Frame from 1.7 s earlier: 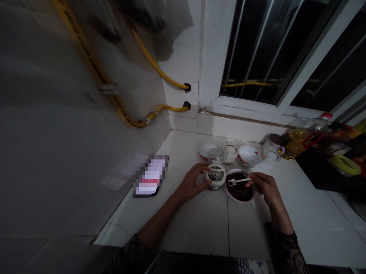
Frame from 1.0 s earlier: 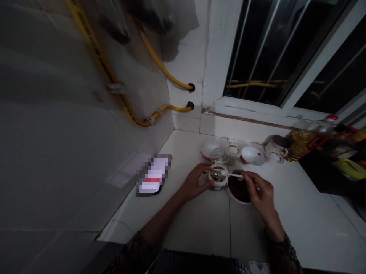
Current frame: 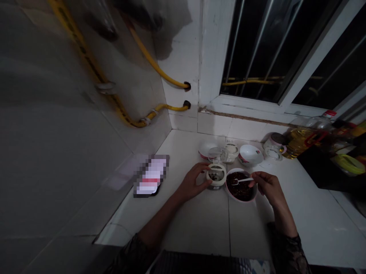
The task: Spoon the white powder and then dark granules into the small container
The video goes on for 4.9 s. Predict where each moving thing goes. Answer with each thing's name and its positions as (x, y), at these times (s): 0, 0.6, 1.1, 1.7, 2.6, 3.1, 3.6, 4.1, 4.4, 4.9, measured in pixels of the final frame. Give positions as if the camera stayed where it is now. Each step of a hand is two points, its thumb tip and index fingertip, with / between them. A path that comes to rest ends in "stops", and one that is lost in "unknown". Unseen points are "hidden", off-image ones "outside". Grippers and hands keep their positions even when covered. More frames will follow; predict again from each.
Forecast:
small white plastic spoon: (242, 180) (241, 181) (239, 173) (246, 182) (242, 181) (229, 173) (245, 175) (241, 179) stops
right hand: (250, 174)/(250, 178) (248, 174)/(248, 178) (251, 168)/(249, 173) (253, 173)/(254, 182) (251, 175)/(251, 178) (240, 170)/(237, 173) (254, 170)/(251, 176) (249, 172)/(249, 178) stops

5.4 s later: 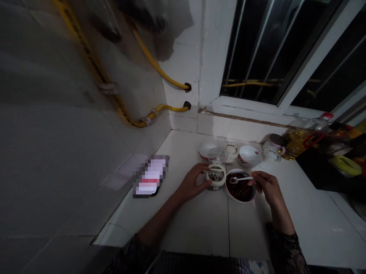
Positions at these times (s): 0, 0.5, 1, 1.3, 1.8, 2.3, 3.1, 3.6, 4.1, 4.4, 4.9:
small white plastic spoon: (241, 179) (223, 178) (241, 179) (239, 181) (239, 183) (239, 185) (239, 184) (243, 183) (244, 182) (245, 177) (226, 174)
right hand: (251, 172)/(250, 176) (234, 182)/(228, 182) (249, 173)/(248, 180) (246, 173)/(245, 180) (245, 176)/(245, 183) (245, 177)/(244, 183) (248, 176)/(246, 181) (250, 176)/(249, 180) (253, 174)/(251, 179) (255, 170)/(253, 175) (238, 172)/(233, 176)

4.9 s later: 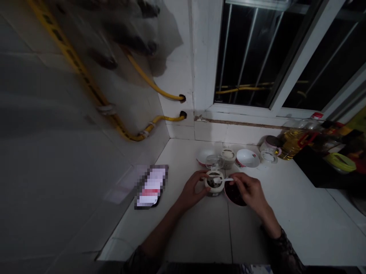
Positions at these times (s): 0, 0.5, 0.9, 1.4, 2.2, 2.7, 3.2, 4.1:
small white plastic spoon: (224, 180) (235, 186) (241, 184) (237, 187) (239, 183) (221, 181) (238, 188) (242, 179)
right hand: (234, 177)/(230, 181) (241, 180)/(239, 186) (248, 178)/(247, 180) (242, 180)/(241, 186) (248, 176)/(248, 179) (230, 182)/(226, 182) (242, 180)/(243, 187) (252, 173)/(252, 176)

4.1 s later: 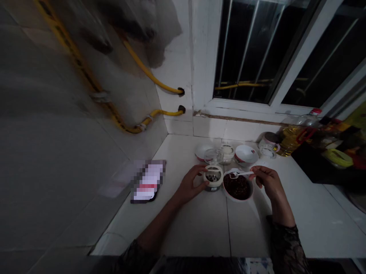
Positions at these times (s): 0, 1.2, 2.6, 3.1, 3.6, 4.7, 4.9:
small white plastic spoon: (241, 174) (239, 179) (236, 176) (239, 178) (238, 174) (237, 180) (238, 178)
right hand: (252, 167)/(251, 171) (247, 171)/(246, 176) (243, 170)/(242, 176) (247, 170)/(247, 175) (247, 167)/(247, 171) (242, 172)/(242, 180) (246, 172)/(246, 176)

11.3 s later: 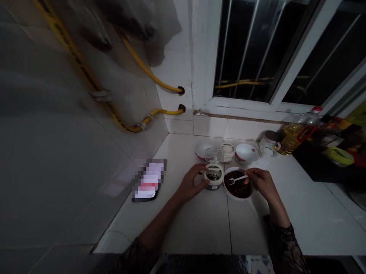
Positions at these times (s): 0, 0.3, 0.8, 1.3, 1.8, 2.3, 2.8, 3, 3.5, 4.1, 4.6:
small white plastic spoon: (238, 179) (238, 178) (238, 176) (234, 174) (237, 169) (229, 173) (236, 178) (237, 179) (240, 178) (227, 171) (238, 178)
right hand: (245, 171)/(245, 176) (246, 171)/(246, 174) (246, 168)/(246, 172) (243, 164)/(242, 170) (249, 164)/(247, 168) (242, 174)/(236, 174) (242, 173)/(239, 176) (244, 174)/(242, 175) (250, 172)/(248, 172) (239, 169)/(235, 171) (246, 173)/(242, 175)

